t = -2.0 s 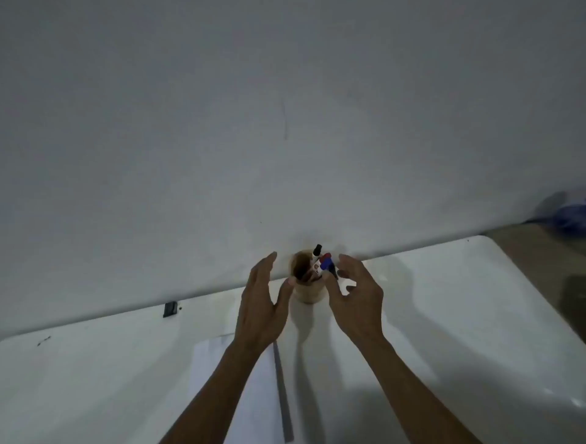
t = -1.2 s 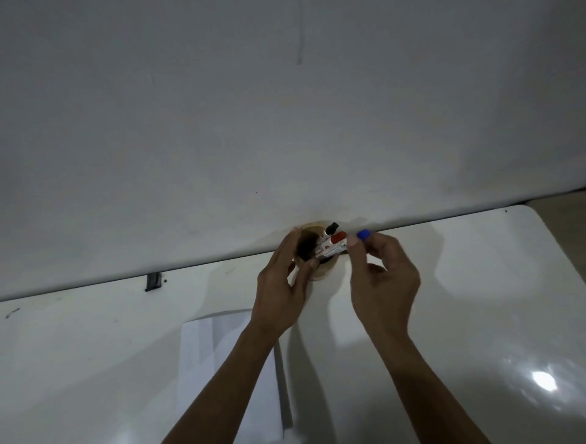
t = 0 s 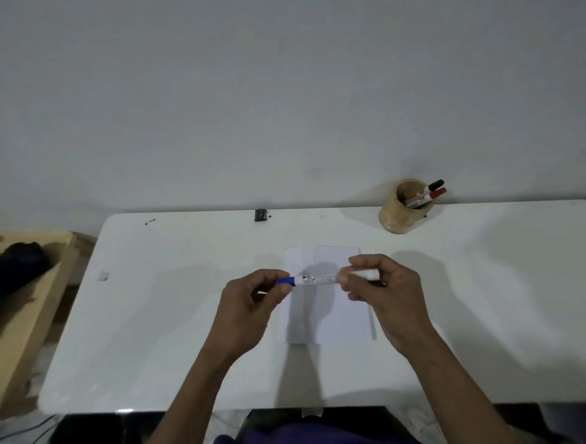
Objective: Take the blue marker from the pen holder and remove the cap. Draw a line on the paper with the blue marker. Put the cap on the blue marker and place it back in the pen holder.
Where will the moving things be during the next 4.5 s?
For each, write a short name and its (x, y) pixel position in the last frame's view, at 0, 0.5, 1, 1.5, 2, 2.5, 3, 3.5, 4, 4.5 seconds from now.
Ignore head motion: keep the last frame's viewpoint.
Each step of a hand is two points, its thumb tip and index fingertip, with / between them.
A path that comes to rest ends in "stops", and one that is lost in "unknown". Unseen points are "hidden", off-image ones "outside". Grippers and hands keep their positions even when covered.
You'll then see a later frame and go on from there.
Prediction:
blue marker: (330, 278) (341, 271) (341, 282) (330, 250) (317, 249) (315, 248) (315, 251) (317, 242) (320, 246) (297, 257)
blue marker cap: (285, 281) (259, 285) (238, 249) (242, 250) (242, 250) (242, 250) (242, 250) (242, 250) (243, 250) (244, 256)
left hand: (284, 287)/(290, 282) (258, 289)/(259, 292) (237, 253)/(234, 256) (288, 292)/(280, 274) (302, 314)/(289, 285) (300, 314)/(286, 279) (300, 313)/(286, 279) (300, 310)/(286, 278) (244, 255)/(239, 247) (237, 255)/(251, 256)
right hand: (340, 281)/(349, 265) (339, 265)/(333, 269) (338, 276)/(335, 279) (313, 250)/(314, 247) (297, 250)/(303, 249) (294, 248)/(300, 247) (294, 251)/(300, 251) (297, 243)/(306, 242) (304, 252)/(311, 246) (285, 254)/(289, 253)

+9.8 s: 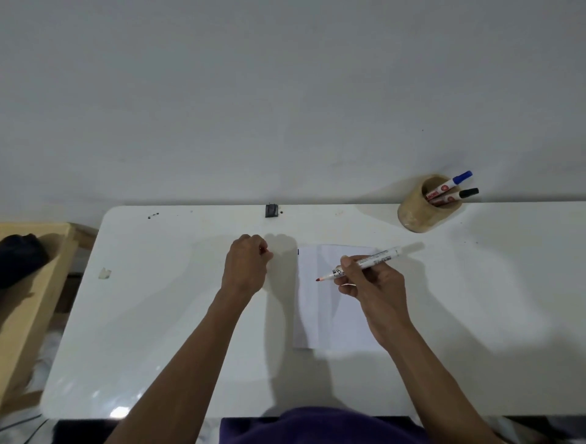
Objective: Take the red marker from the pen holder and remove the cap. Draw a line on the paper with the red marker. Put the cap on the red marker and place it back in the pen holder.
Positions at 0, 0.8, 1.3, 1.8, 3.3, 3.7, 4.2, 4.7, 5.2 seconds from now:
red marker: (359, 265) (342, 250) (334, 249) (333, 250) (348, 248) (341, 250) (319, 275) (324, 286) (378, 261)
red marker cap: (266, 250) (266, 250) (266, 250) (266, 250) (265, 250) (271, 251) (263, 275) (273, 284) (330, 253)
left hand: (266, 253)/(263, 253) (313, 304)/(297, 278) (310, 306)/(294, 272) (310, 306)/(293, 271) (270, 250)/(262, 240) (267, 247)/(271, 247) (256, 274)/(269, 267) (268, 284)/(284, 281) (320, 247)/(328, 250)
right hand: (345, 260)/(343, 264) (318, 254)/(325, 251) (312, 249)/(320, 249) (311, 249)/(318, 248) (330, 251)/(341, 243) (337, 246)/(336, 244) (315, 271)/(316, 265) (319, 279)/(319, 273) (383, 263)/(399, 254)

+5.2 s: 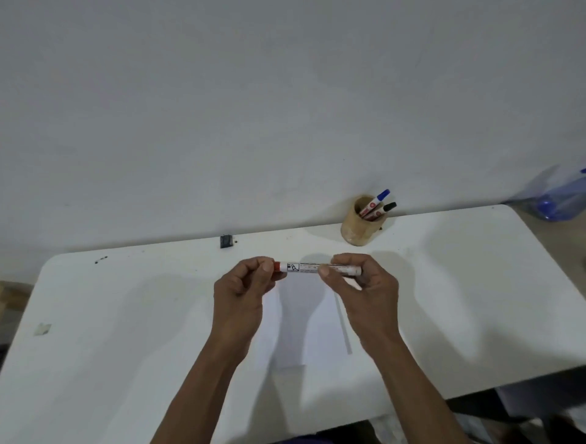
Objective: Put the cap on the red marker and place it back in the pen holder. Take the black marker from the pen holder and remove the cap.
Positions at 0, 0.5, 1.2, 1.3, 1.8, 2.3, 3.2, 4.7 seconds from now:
red marker: (317, 268) (401, 207) (381, 192) (378, 193) (369, 205) (363, 199) stops
red marker cap: (276, 267) (411, 189) (394, 181) (391, 181) (375, 195) (367, 189) stops
black marker: (380, 211) (380, 211) (380, 211) (380, 211) (379, 211) (378, 211) (359, 223) (283, 290)
black marker cap: (390, 206) (390, 206) (390, 206) (390, 206) (390, 206) hidden hidden (244, 309)
left hand: (267, 264)/(275, 266) (367, 211)/(354, 205) (382, 219)/(371, 193) (382, 218)/(373, 191) (379, 221)/(372, 195) (379, 219)/(365, 195) (343, 257)/(323, 240) (239, 313)/(244, 312)
right hand: (322, 270)/(334, 260) (393, 211)/(419, 174) (386, 189)/(394, 173) (383, 191)/(391, 175) (369, 200)/(375, 186) (380, 203)/(386, 205) (393, 244)/(381, 229) (272, 290)/(274, 289)

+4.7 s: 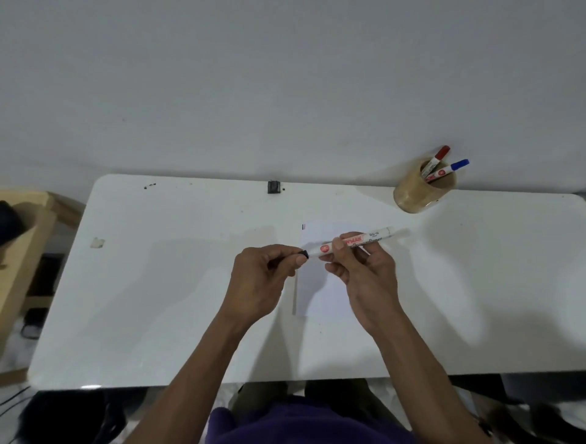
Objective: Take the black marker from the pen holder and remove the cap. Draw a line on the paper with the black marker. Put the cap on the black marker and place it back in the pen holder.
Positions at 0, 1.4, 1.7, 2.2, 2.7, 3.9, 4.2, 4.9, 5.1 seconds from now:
black marker: (347, 243) (342, 221) (341, 222) (339, 222) (339, 224) (364, 215) (364, 210) (341, 242) (342, 248)
black marker cap: (302, 255) (277, 218) (277, 218) (277, 218) (277, 218) (275, 220) (292, 214) (291, 244) (295, 245)
left hand: (298, 258)/(303, 257) (320, 277)/(305, 251) (318, 276)/(301, 247) (318, 276)/(300, 247) (318, 277)/(300, 246) (275, 222)/(273, 223) (287, 215)/(292, 215) (293, 245)/(301, 241) (292, 243)/(304, 243)
right hand: (336, 241)/(337, 240) (321, 224)/(328, 223) (319, 224)/(326, 222) (318, 223)/(326, 221) (319, 226)/(327, 226) (348, 216)/(357, 213) (354, 207)/(353, 210) (325, 239)/(327, 240) (326, 245)/(330, 241)

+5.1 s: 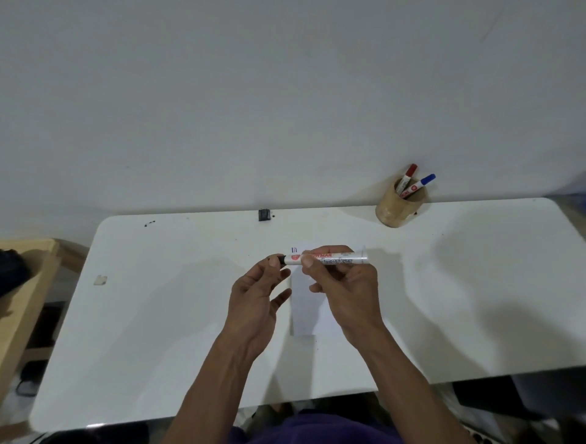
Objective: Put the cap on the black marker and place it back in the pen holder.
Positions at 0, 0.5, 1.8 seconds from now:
black marker: (322, 259) (368, 232) (424, 190)
black marker cap: (280, 261) hidden (436, 182)
left hand: (279, 260)/(289, 259) (354, 213)/(361, 216) (424, 199)/(403, 177)
right hand: (308, 259)/(312, 255) (368, 247)/(372, 232) (428, 185)/(434, 178)

